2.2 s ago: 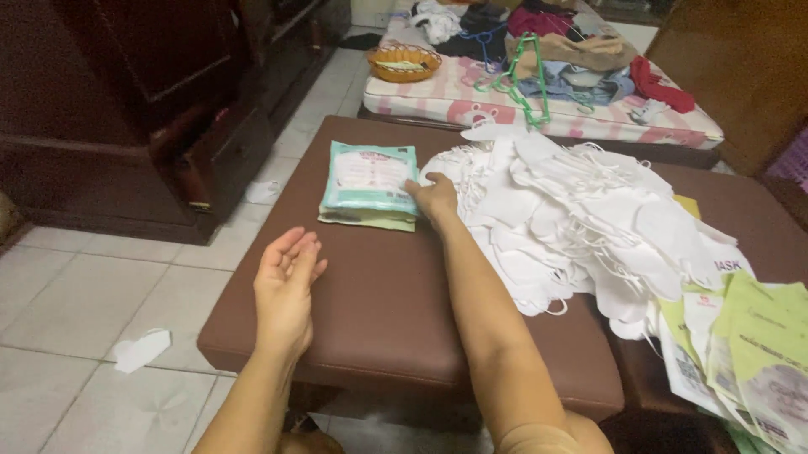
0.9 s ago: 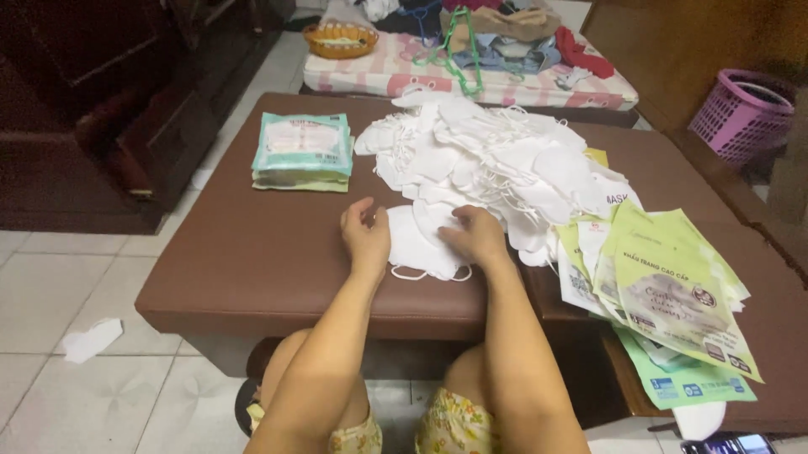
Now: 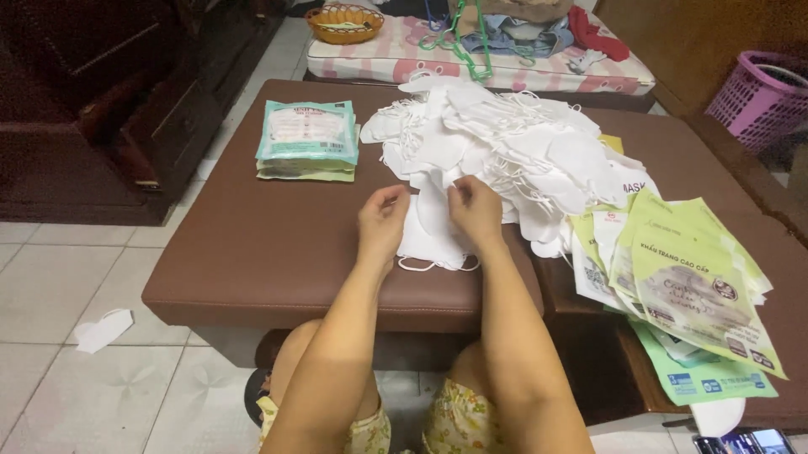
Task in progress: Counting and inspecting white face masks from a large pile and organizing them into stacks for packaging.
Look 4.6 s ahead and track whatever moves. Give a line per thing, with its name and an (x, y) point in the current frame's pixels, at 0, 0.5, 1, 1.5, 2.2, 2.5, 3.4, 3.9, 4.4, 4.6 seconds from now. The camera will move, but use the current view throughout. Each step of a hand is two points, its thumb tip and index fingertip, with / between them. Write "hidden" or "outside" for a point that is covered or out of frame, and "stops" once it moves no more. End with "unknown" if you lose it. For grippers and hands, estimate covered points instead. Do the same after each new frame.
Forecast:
stack of white face masks: (427, 236) (416, 219) (378, 188) (405, 210) (383, 199) (370, 191) (396, 210) (383, 204) (378, 201) (377, 200)
white face mask: hidden (428, 219) (435, 195) (408, 208) hidden hidden hidden hidden hidden hidden
white face mask: hidden hidden hidden hidden hidden hidden hidden (432, 231) (446, 223) (457, 187)
left hand: (408, 193)/(402, 187) (378, 202)/(384, 170) (383, 200)/(383, 178) (381, 193)/(380, 171) (367, 206)/(375, 190) (356, 202)/(366, 187) (384, 193)/(376, 198) (370, 190)/(363, 197) stops
right hand: (450, 191)/(453, 186) (427, 224)/(434, 204) (442, 201)/(447, 196) (433, 215)/(444, 204) (438, 234)/(453, 210) (471, 198)/(486, 180) (429, 200)/(435, 182) (430, 226)/(446, 203) (464, 211)/(474, 196) (487, 186)/(492, 177)

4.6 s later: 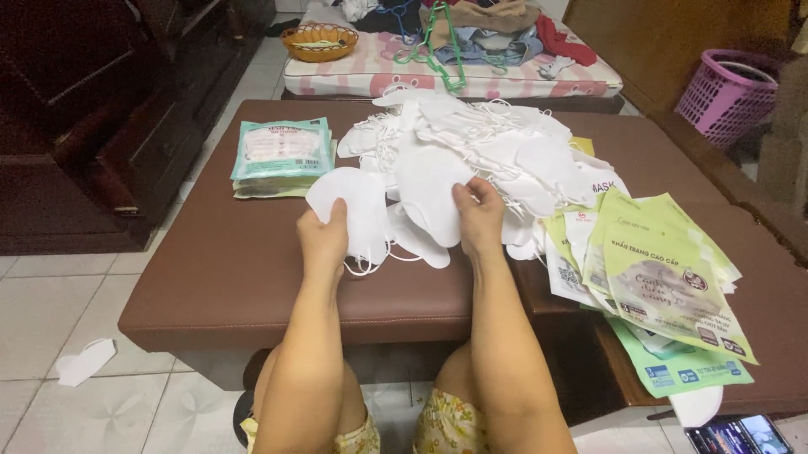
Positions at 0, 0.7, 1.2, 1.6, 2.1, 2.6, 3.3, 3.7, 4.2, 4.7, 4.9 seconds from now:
stack of white face masks: (352, 211) (376, 215) (346, 196) (343, 198) (374, 213) (365, 208) (364, 213) (371, 215) (362, 213) (388, 224) (388, 223)
white face mask: (432, 192) (383, 214) hidden hidden hidden hidden hidden hidden hidden hidden hidden
white face mask: (419, 240) (418, 233) (416, 228) (418, 196) (376, 213) hidden hidden hidden hidden hidden hidden
white face mask: hidden hidden hidden hidden hidden hidden (436, 214) (434, 214) (446, 195) (390, 224) hidden
left hand: (340, 202)/(335, 208) (368, 204)/(325, 167) (336, 199)/(334, 187) (333, 205)/(335, 192) (364, 202)/(359, 208) (357, 202)/(347, 203) (354, 210)/(325, 189) (359, 217)/(370, 204) (352, 214)/(358, 202) (375, 207)/(370, 214) (373, 206)/(369, 213)
right hand: (460, 189)/(465, 180) (407, 204)/(413, 207) (420, 223)/(444, 206) (429, 201)/(440, 195) (426, 198)/(430, 184) (476, 202)/(473, 195) (441, 217)/(474, 190) (461, 205)/(490, 185) (482, 180)/(488, 178) (455, 185)/(457, 177) (464, 209)/(497, 184)

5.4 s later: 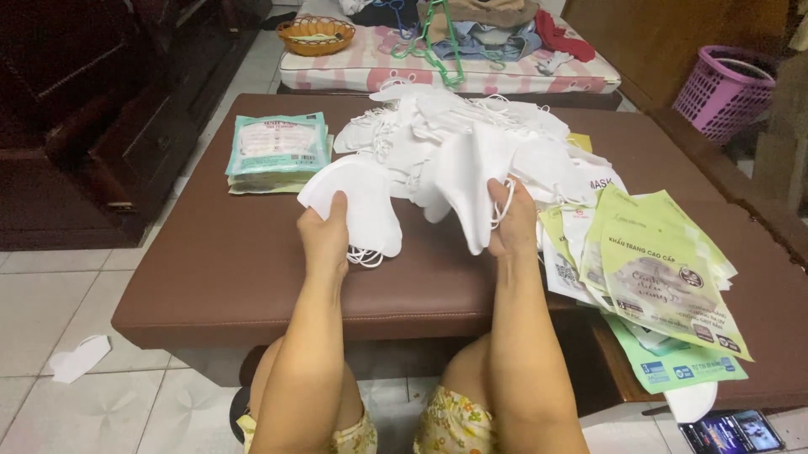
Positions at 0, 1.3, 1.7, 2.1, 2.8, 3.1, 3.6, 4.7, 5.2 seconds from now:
stack of white face masks: (355, 204) (366, 209) (368, 215) (373, 214) (382, 218) (379, 219) (378, 223) (383, 223) (384, 227)
white face mask: (472, 183) (435, 194) (426, 191) (421, 196) (385, 212) hidden hidden hidden hidden
white face mask: hidden hidden hidden hidden hidden (440, 217) (396, 205) (384, 219) hidden
white face mask: hidden hidden hidden hidden hidden hidden hidden (453, 208) (454, 183)
left hand: (341, 194)/(336, 197) (350, 197)/(343, 199) (355, 198)/(351, 202) (357, 197)/(354, 202) (354, 200)/(357, 206) (351, 197)/(350, 205) (359, 192)/(371, 204) (358, 200)/(355, 207) (363, 201)/(362, 209)
right hand: (492, 184)/(495, 174) (469, 188)/(469, 185) (462, 183)/(462, 181) (442, 187)/(443, 179) (418, 199)/(419, 191) (450, 219)/(466, 208) (399, 206)/(399, 201) (470, 210)/(490, 190) (496, 170)/(504, 167)

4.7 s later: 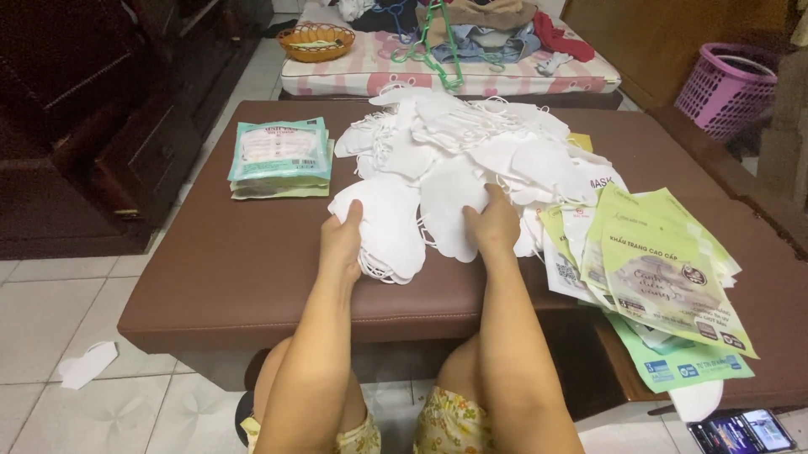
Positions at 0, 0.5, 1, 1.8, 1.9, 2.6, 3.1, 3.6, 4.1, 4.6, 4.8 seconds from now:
white face mask: (452, 208) (451, 183) (410, 218) hidden hidden hidden hidden hidden hidden hidden hidden
white face mask: hidden hidden hidden (475, 176) (487, 172) (382, 220) hidden hidden hidden hidden hidden
white face mask: hidden hidden hidden hidden hidden (444, 184) (445, 190) (430, 171) (395, 217) (388, 192) (386, 199)
left hand: (357, 202)/(355, 209) (363, 203)/(361, 210) (369, 196)/(370, 200) (344, 193)/(349, 196) (345, 192)/(345, 192) (361, 209)/(310, 174) (363, 215)/(372, 196) (371, 202)/(374, 205) (367, 205)/(366, 207) (375, 198)/(382, 204) (364, 200)/(369, 209)
right hand: (469, 210)/(489, 189) (493, 170)/(501, 166) (448, 188)/(450, 184) (505, 174)/(508, 166) (519, 174)/(519, 168) (450, 198)/(458, 186) (458, 184)/(471, 188) (454, 179)/(449, 176) (414, 209)/(420, 209) (382, 226)/(391, 209) (400, 203)/(408, 191)

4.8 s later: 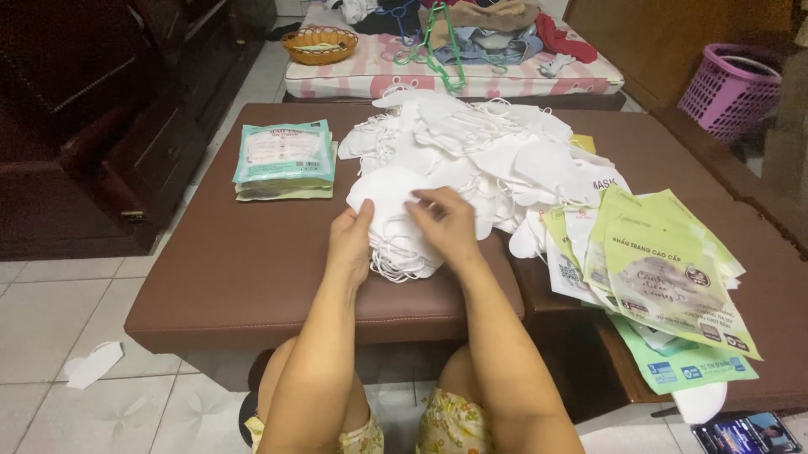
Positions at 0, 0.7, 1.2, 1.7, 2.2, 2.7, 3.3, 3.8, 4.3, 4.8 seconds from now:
stack of white face masks: (393, 223) (400, 228) (397, 226) (390, 227) (371, 217) (369, 218) (371, 219) (374, 218) (378, 216) (381, 219)
white face mask: hidden hidden (472, 210) (391, 223) hidden hidden hidden hidden hidden hidden
white face mask: hidden hidden hidden hidden (449, 186) (445, 206) (458, 184) (395, 200) (376, 205) hidden
white face mask: hidden hidden hidden hidden hidden hidden hidden (449, 203) (444, 204) (442, 188)
left hand: (368, 202)/(373, 211) (375, 205)/(377, 208) (373, 212)/(351, 175) (367, 205)/(361, 211) (340, 198)/(333, 204) (343, 194)/(335, 199) (346, 196)/(338, 202) (346, 190)/(359, 200) (347, 198)/(341, 199) (350, 198)/(348, 201)
right hand: (404, 206)/(412, 194) (435, 201)/(442, 198) (481, 189)/(480, 179) (437, 192)/(436, 194) (451, 198)/(455, 199) (455, 202)/(483, 194) (490, 184)/(491, 180) (383, 216)/(386, 218) (455, 210)/(480, 193) (448, 188)/(452, 185)

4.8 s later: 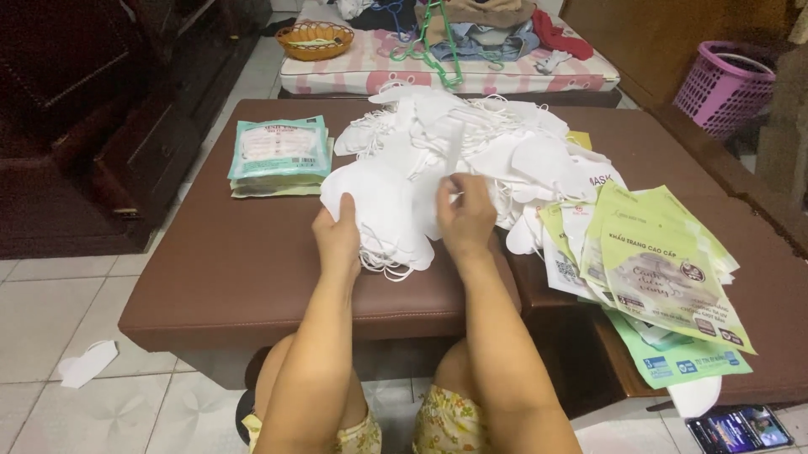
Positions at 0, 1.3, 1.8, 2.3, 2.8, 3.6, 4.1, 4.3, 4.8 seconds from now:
stack of white face masks: (379, 214) (381, 219) (374, 223) (383, 216) (387, 216) (386, 214) (386, 214) (355, 199) (353, 200)
white face mask: (439, 183) (379, 213) hidden hidden hidden hidden hidden hidden hidden
white face mask: hidden (438, 197) (365, 190) (378, 197) hidden hidden hidden hidden hidden
white face mask: hidden hidden hidden hidden hidden (449, 178) (387, 209) hidden hidden
left hand: (347, 193)/(345, 196) (357, 204)/(312, 163) (349, 208)/(351, 191) (350, 190)/(352, 189) (361, 194)/(361, 195) (346, 184)/(366, 186) (382, 207)/(356, 170) (350, 203)/(341, 182) (340, 201)/(330, 185)
right hand: (446, 183)/(450, 180) (444, 195)/(452, 186) (386, 216)/(384, 222) (399, 217)/(399, 226) (406, 194)/(421, 174) (485, 173)/(486, 173) (413, 194)/(419, 192) (453, 182)/(461, 179) (428, 232)/(442, 215)

